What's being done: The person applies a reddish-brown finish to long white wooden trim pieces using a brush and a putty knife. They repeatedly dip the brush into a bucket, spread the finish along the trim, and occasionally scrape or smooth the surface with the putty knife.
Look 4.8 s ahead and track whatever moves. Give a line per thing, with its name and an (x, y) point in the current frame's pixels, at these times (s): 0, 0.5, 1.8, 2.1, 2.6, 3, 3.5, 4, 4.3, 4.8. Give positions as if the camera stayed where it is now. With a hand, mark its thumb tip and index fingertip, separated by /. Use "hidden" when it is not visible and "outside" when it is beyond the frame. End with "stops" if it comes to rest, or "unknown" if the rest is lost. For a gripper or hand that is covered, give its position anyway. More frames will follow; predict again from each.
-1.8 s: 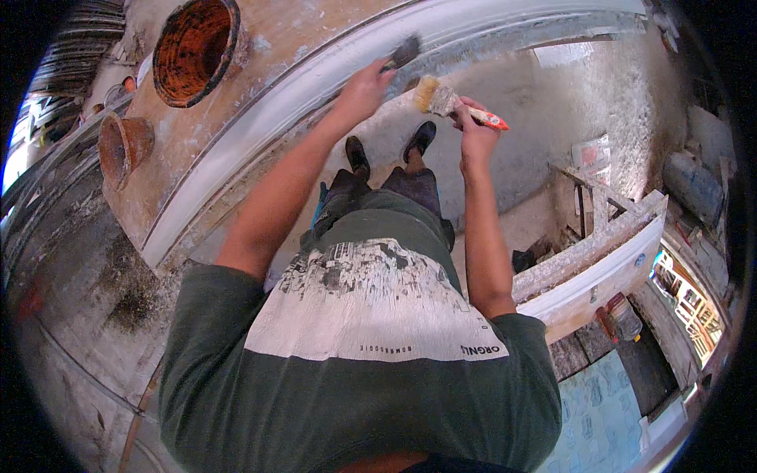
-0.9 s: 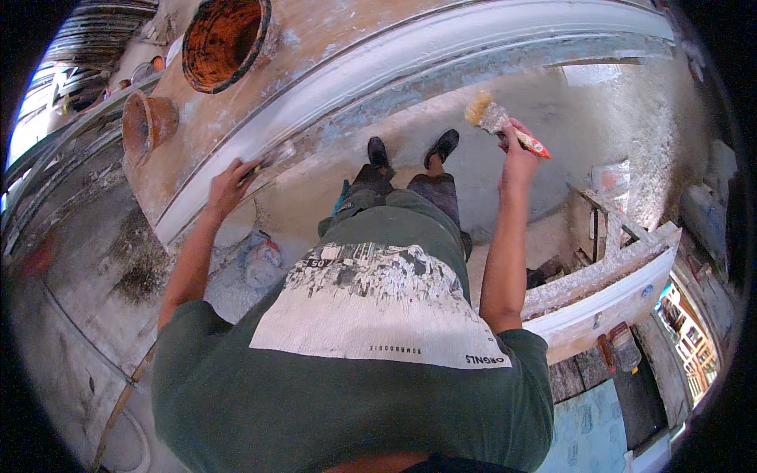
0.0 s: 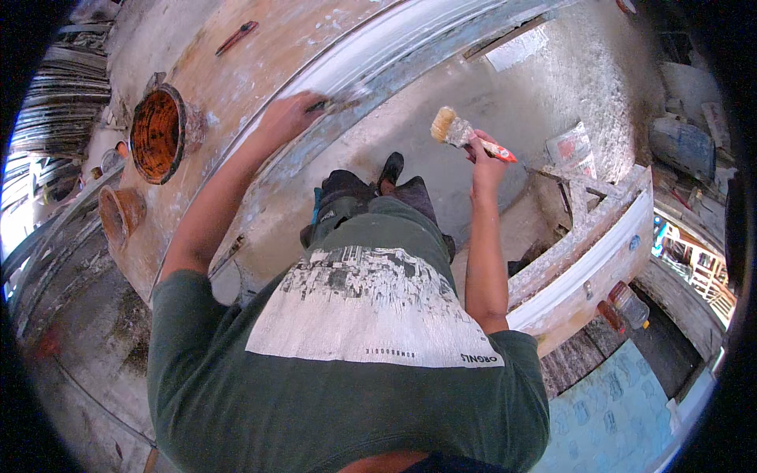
putty knife with black and yellow handle: (334, 102) (332, 102) (453, 15) (392, 54) (438, 26) (449, 16) (408, 54) (491, 14) (343, 113) (424, 50)
paintbrush with red-tipped handle: (470, 136) (460, 98) (492, 46) (495, 56) (512, 55) (523, 69) (526, 76) (518, 71) (474, 87) (477, 91)
left hand: (323, 113)/(327, 100) (327, 122)/(325, 116) (452, 24)/(438, 33) (391, 68)/(381, 77) (436, 36)/(423, 40) (450, 26)/(439, 33) (399, 67)/(400, 54) (475, 23)/(481, 15) (323, 137)/(330, 112) (409, 60)/(417, 46)
right hand: (473, 135)/(476, 132) (461, 97)/(463, 94) (495, 42)/(495, 43) (498, 53)/(498, 52) (515, 53)/(514, 52) (528, 68)/(527, 68) (529, 75)/(529, 74) (518, 69)/(519, 67) (477, 85)/(479, 82) (481, 89)/(483, 87)

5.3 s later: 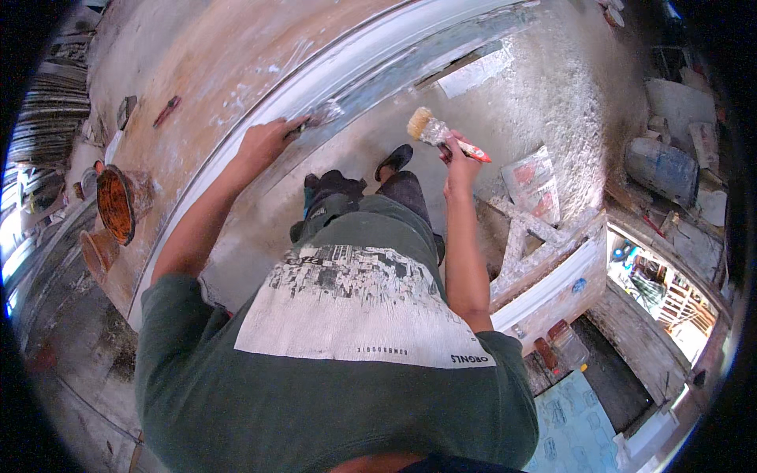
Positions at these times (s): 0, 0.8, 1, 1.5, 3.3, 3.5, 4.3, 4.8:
putty knife with black and yellow handle: (316, 118) (407, 48) (436, 42) (458, 23) (432, 62) (400, 101) (298, 161) (313, 75)
paintbrush with red-tipped handle: (446, 137) (480, 91) (495, 77) (506, 36) outside outside (402, 4) outside
left hand: (297, 137)/(307, 117) (402, 61)/(396, 64) (434, 53)/(429, 57) (454, 32)/(447, 34) (457, 69)/(435, 72) (422, 109)/(403, 109) (311, 166)/(297, 163) (312, 96)/(308, 84)
right hand: (449, 136)/(452, 133) (483, 90)/(484, 89) (497, 74)/(498, 74) (507, 35)/(507, 34) outside outside (404, 11)/(399, 12) outside

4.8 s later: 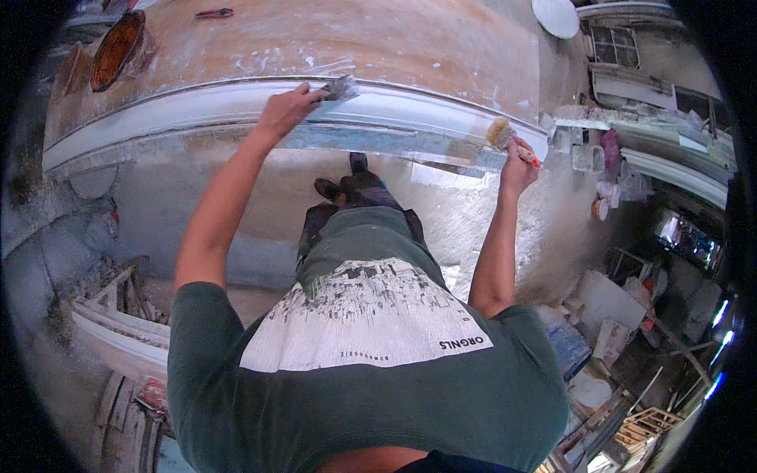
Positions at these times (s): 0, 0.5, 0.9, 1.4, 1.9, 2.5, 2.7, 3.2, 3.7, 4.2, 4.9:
putty knife with black and yellow handle: (332, 90) (328, 85) (351, 77) (295, 84) (317, 105) (349, 89) (340, 95) (317, 119) (265, 157) (184, 210) (101, 210)
paintbrush with red-tipped handle: (512, 142) (489, 158) (478, 141) (406, 95) (402, 106) (523, 134) (521, 127) (557, 161) (420, 119) (234, 108) (78, 149)
left hand: (317, 104)/(323, 93) (308, 97)/(315, 89) (329, 90)/(336, 82) (279, 93)/(285, 82) (303, 114)/(307, 103) (338, 105)/(338, 82) (335, 111)/(327, 93) (322, 137)/(307, 123) (283, 169)/(268, 163) (194, 212)/(185, 214) (104, 213)/(104, 213)
right hand: (508, 139)/(510, 137) (490, 157)/(493, 157) (476, 140)/(479, 139) (420, 85)/(411, 100) (415, 101)/(420, 110) (526, 128)/(522, 133) (521, 128)/(514, 128) (549, 162)/(549, 159) (476, 133)/(476, 135) (237, 111)/(237, 107) (80, 149)/(81, 146)

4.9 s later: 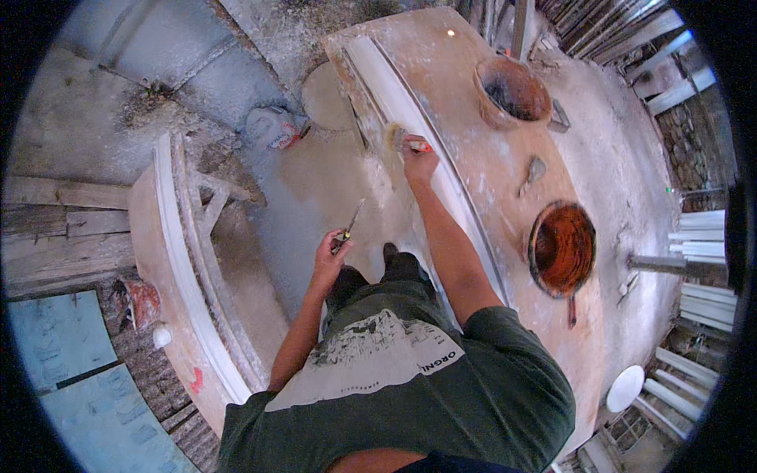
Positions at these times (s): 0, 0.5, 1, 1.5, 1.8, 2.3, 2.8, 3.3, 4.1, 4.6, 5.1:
putty knife with black and yellow handle: (348, 229) (308, 116) (326, 46) (321, 48) (329, 46) (394, 67) (454, 110) (461, 117) stops
paintbrush with red-tipped handle: (406, 141) (361, 44) (501, 258) (384, 47) (381, 52) (476, 272) (485, 171) (498, 183) stops
left hand: (350, 244)/(344, 232) (308, 126)/(307, 123) (315, 64)/(316, 62) (315, 62)/(316, 62) (319, 63)/(320, 62) (394, 80)/(401, 74) (437, 109)/(450, 103) (438, 100)/(453, 86) (349, 55)/(347, 57) (358, 55)/(358, 57) (363, 53)/(359, 59)
right hand: (405, 142)/(408, 140) (355, 45)/(357, 45) (503, 248)/(507, 255) (384, 49)/(387, 51) (377, 55)/(381, 59) (479, 271)/(483, 278) (488, 170)/(491, 182) (458, 147)/(467, 158) (408, 156)/(437, 164) stops

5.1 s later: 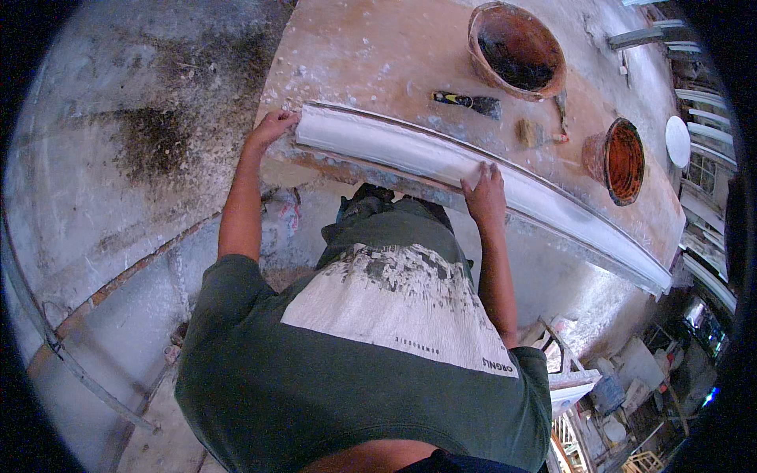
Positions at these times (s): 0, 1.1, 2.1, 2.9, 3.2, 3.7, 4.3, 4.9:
long white trim molding: (515, 193) (515, 193) (515, 193) (515, 193) (527, 194) (535, 197) (547, 202) (539, 196)
left hand: (297, 117)/(296, 122) (284, 120)/(290, 128) (288, 128)/(290, 129) (280, 134)/(280, 133) (302, 146)/(313, 143) (306, 140)/(314, 139) (299, 133)/(302, 133) (319, 134)/(323, 135)
right hand: (465, 182)/(487, 164) (442, 186)/(465, 147) (343, 133)/(343, 113) (337, 149)/(337, 108) (329, 151)/(333, 105) (378, 147)/(395, 119) (513, 187)/(502, 185) (503, 185)/(491, 184)

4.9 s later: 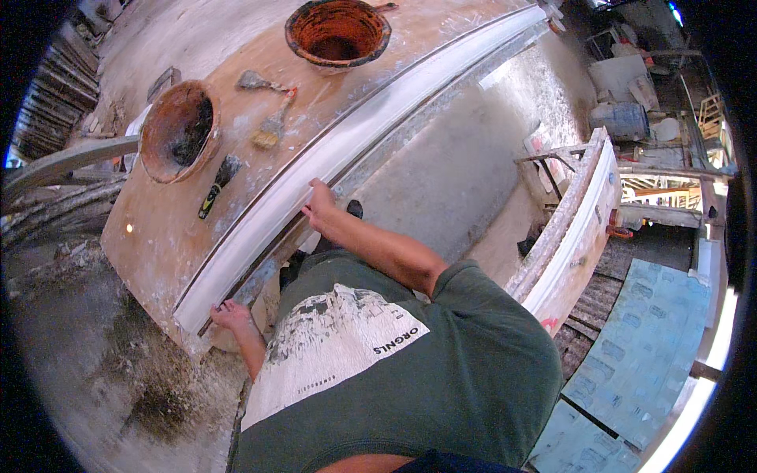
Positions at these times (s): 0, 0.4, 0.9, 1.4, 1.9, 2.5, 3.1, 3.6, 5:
long white trim molding: (355, 134) (370, 124) (399, 101) (442, 70) (449, 58) (412, 91) (404, 95) (418, 98) (414, 101)
left hand: (214, 302)/(219, 297) (231, 266)/(240, 264) (222, 250)/(228, 251) (234, 257)/(230, 259) (233, 264)/(226, 265) (344, 144)/(338, 155) (341, 137)/(334, 146) (346, 144)/(340, 155) (329, 149)/(327, 160)
right hand: (310, 180)/(311, 186) (300, 189)/(298, 200) (344, 149)/(340, 154) (440, 72)/(432, 73) (437, 76)/(430, 84) (443, 71)/(434, 80) (465, 51)/(463, 55) (470, 52)/(470, 59) (479, 35)/(486, 46)

